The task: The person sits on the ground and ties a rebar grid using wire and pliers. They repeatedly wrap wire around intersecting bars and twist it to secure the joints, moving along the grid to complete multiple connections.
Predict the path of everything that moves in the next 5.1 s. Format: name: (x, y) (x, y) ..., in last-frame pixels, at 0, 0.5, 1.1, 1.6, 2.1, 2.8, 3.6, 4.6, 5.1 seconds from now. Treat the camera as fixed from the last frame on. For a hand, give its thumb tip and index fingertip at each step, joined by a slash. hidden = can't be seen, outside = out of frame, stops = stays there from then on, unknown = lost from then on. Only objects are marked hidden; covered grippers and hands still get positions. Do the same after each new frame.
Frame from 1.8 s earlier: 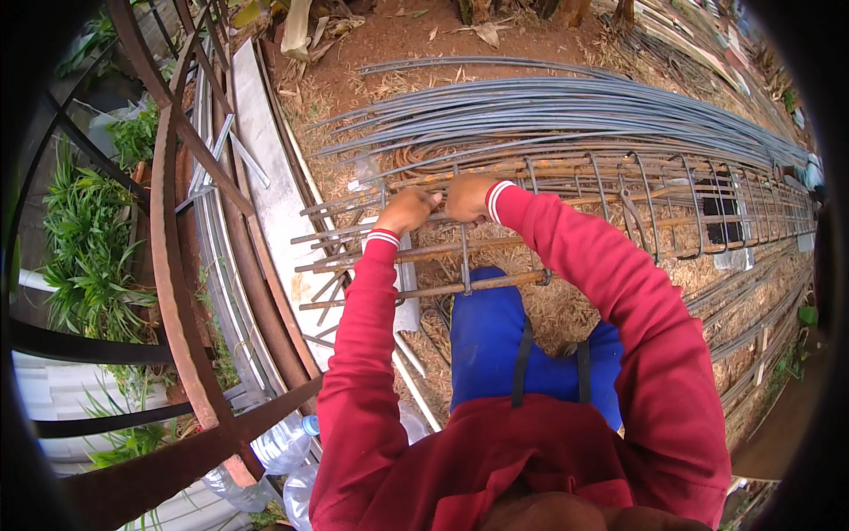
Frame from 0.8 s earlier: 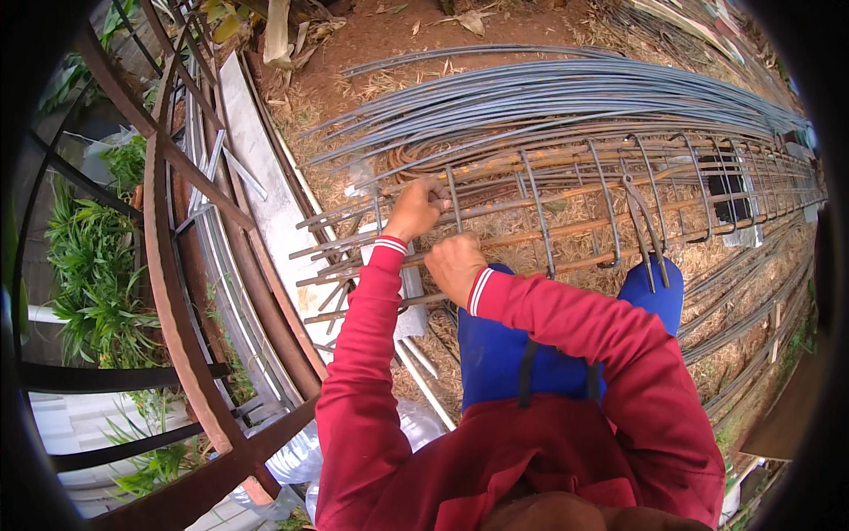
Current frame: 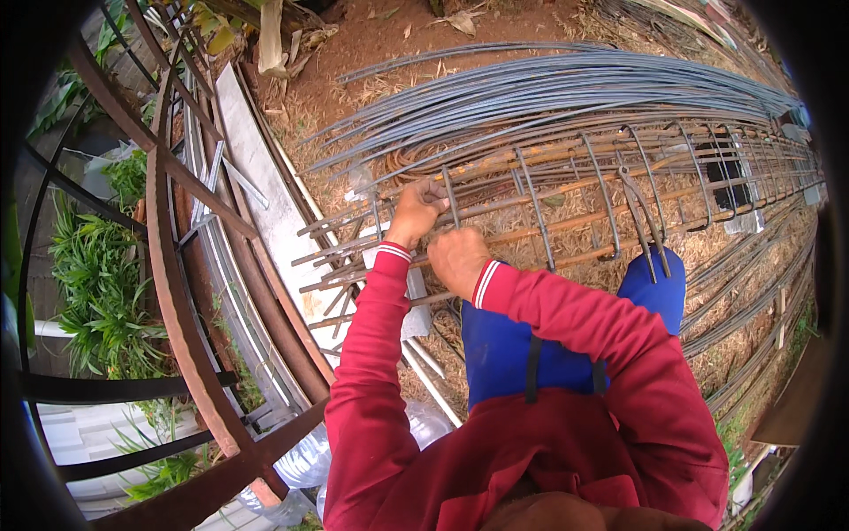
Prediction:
metal tying pliers: (639, 210) (639, 210) (639, 210) (639, 210) (639, 210) (639, 210) (639, 210) (639, 210) (626, 190)
thin tie wire: (444, 218) (443, 214) (450, 215) (477, 212) (461, 212) (456, 205) (463, 202) (456, 213) (461, 214)
left hand: (447, 204)/(445, 200) (446, 199)/(445, 197) (383, 203)/(386, 199) (381, 216)/(386, 212) (440, 204)/(435, 213) (450, 215)/(444, 202) (468, 215)/(456, 204) (452, 222)/(453, 206) (458, 208)/(449, 203)
right hand: (442, 255)/(445, 258) (453, 242)/(456, 237) (457, 228)/(443, 223) (498, 212)/(493, 211) (492, 227)/(478, 215) (474, 218)/(469, 211) (462, 204)/(464, 201) (461, 215)/(461, 202) (602, 219)/(613, 188)

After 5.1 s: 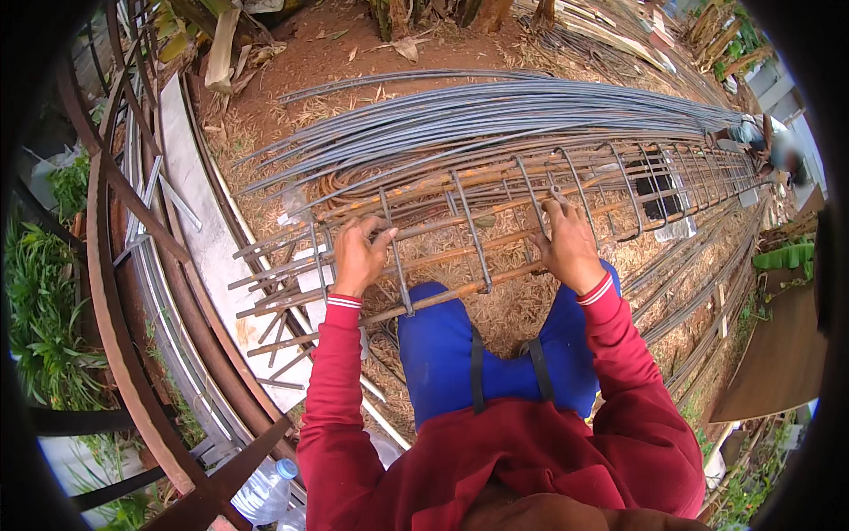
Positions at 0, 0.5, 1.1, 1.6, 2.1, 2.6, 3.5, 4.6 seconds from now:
metal tying pliers: (561, 206) (568, 223) (462, 212) (424, 198) (418, 195) (412, 199) (455, 245) (432, 198)
left hand: (394, 230)/(385, 225) (386, 237)/(365, 215) (453, 206)/(464, 202) (425, 205)/(431, 187) (420, 201)/(420, 180) (412, 206)/(420, 183) (407, 214)/(435, 213) (397, 195)/(419, 189)
right hand: (536, 235)/(547, 206) (578, 250)/(579, 215) (510, 200)/(504, 193) (466, 174)/(454, 161) (456, 164)/(438, 150) (447, 171)/(447, 157) (471, 251)/(499, 260) (461, 173)/(449, 160)

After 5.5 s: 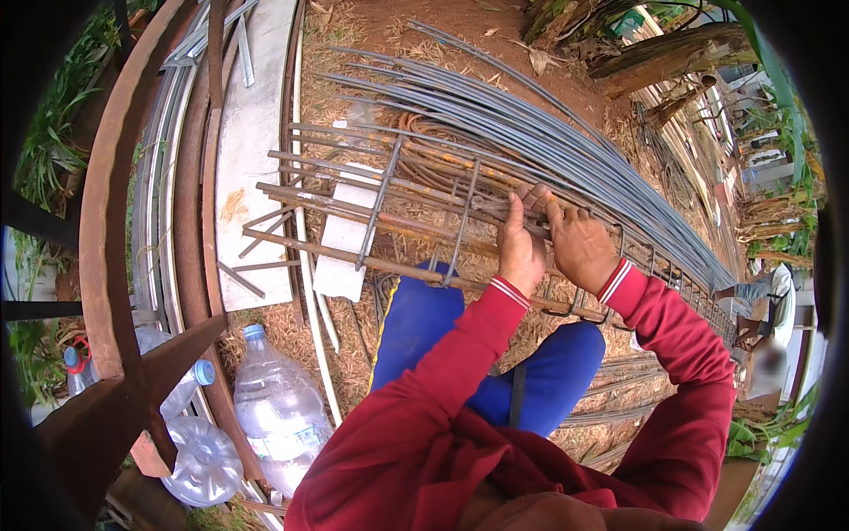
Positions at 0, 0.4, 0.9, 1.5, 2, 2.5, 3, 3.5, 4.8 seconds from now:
metal tying pliers: (531, 219) (527, 201) (525, 205) (522, 198) (524, 184) (527, 223) (533, 212) (521, 181) (525, 190)
left hand: (507, 194)/(525, 184) (504, 186)/(513, 161) (508, 190)/(508, 158) (508, 184)/(516, 156) (491, 170)/(522, 150) (507, 211)/(526, 212) (509, 187)/(531, 194) (508, 169)/(524, 158) (525, 183)/(531, 165)
right hand: (559, 235)/(561, 215) (557, 214)/(557, 194) (550, 218)/(548, 191) (561, 208)/(559, 193) (554, 182)/(541, 162) (533, 242)/(553, 251) (566, 234)/(561, 182) (560, 177)/(549, 156) (564, 189)/(560, 168)

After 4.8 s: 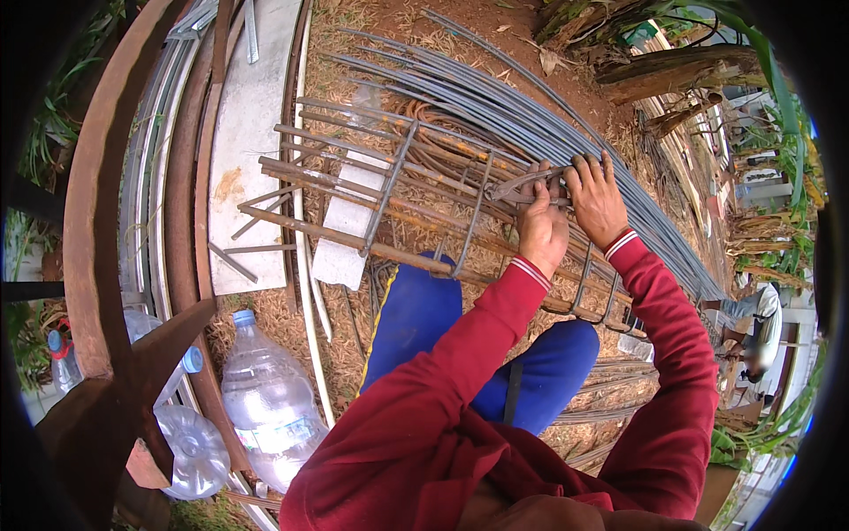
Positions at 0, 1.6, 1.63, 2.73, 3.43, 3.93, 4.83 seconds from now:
metal tying pliers: (533, 187) (548, 210) (548, 211) (544, 203) (544, 215) (537, 211) (521, 229)
left hand: (534, 180)/(541, 162) (518, 182)/(539, 197) (516, 179)/(536, 198) (516, 175)/(545, 178) (502, 196)/(527, 194) (507, 181)/(528, 192) (419, 194)/(413, 179)
right hand: (572, 189)/(570, 168) (570, 247)/(582, 229) (569, 251)/(581, 232) (572, 215)/(568, 181) (553, 243)/(562, 241) (569, 234)/(574, 201) (515, 267)/(517, 263)

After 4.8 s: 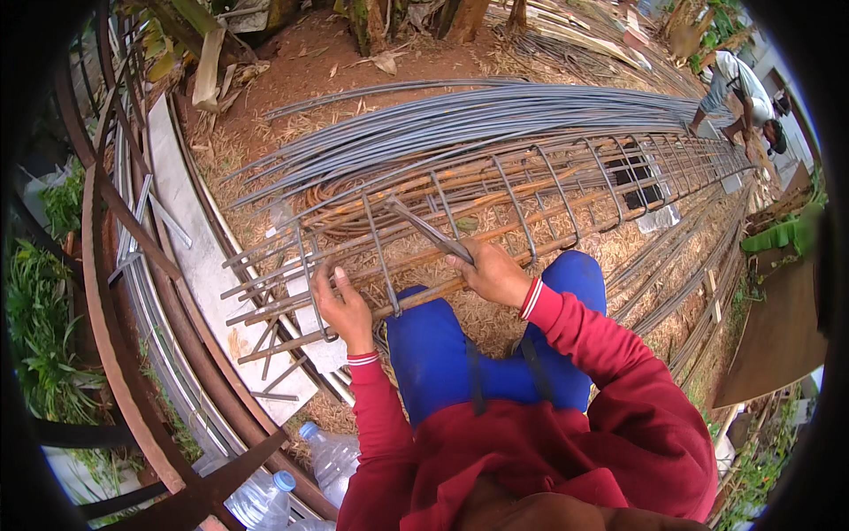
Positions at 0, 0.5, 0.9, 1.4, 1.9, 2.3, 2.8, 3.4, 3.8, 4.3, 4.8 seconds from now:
metal tying pliers: (431, 231) (504, 231) stops
thin tie wire: hidden hidden hidden hidden hidden hidden (484, 143) (478, 141) (520, 122) (603, 155) (519, 303)
left hand: (337, 269)/(329, 260) (335, 267)/(320, 264) (327, 267)/(311, 268) (386, 203)/(371, 193) (396, 222)/(379, 209) (405, 226)/(390, 213) (403, 230)/(390, 221) (476, 155)/(470, 146) (511, 150)/(511, 148) (564, 189)/(563, 197) (480, 227)/(486, 229)
right hand: (451, 263)/(456, 256) (494, 290)/(513, 256) (554, 264)/(557, 251) (587, 214)/(585, 207) (548, 141)/(546, 138) (504, 157)/(500, 159) (489, 133)/(480, 137) (474, 123)/(475, 128) (523, 86)/(521, 95) (641, 83)/(634, 87) (536, 255)/(525, 261)

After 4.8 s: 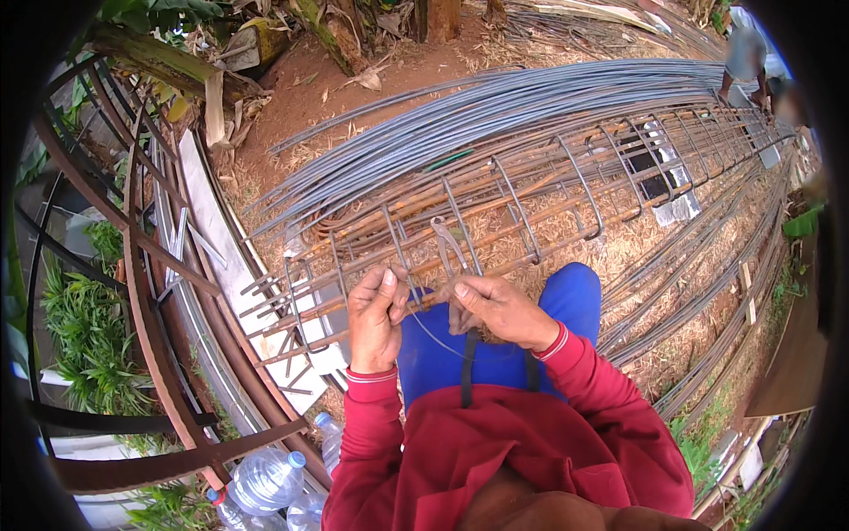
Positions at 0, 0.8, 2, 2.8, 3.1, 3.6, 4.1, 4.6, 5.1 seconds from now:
metal tying pliers: (452, 255) (542, 243) (630, 197) stops
thin tie wire: (432, 337) (397, 364) (524, 255) (518, 243) (519, 241) (511, 241) (511, 236) (517, 220) (511, 225)
left hand: (390, 271)/(402, 269) (355, 315)/(365, 310) (507, 225)/(515, 223) (500, 226)/(495, 231) (507, 226)/(505, 227) (499, 220)/(496, 222) (502, 218)/(499, 219) (506, 226)/(506, 225) (507, 228)/(504, 229)
right hand: (456, 289)/(452, 293) (536, 283)/(556, 246) (539, 267)/(534, 244) (537, 259)/(538, 262) (527, 268)/(528, 262) (516, 266)/(519, 255) (518, 263)/(520, 255) (528, 219)/(528, 208) (513, 229)/(520, 217)

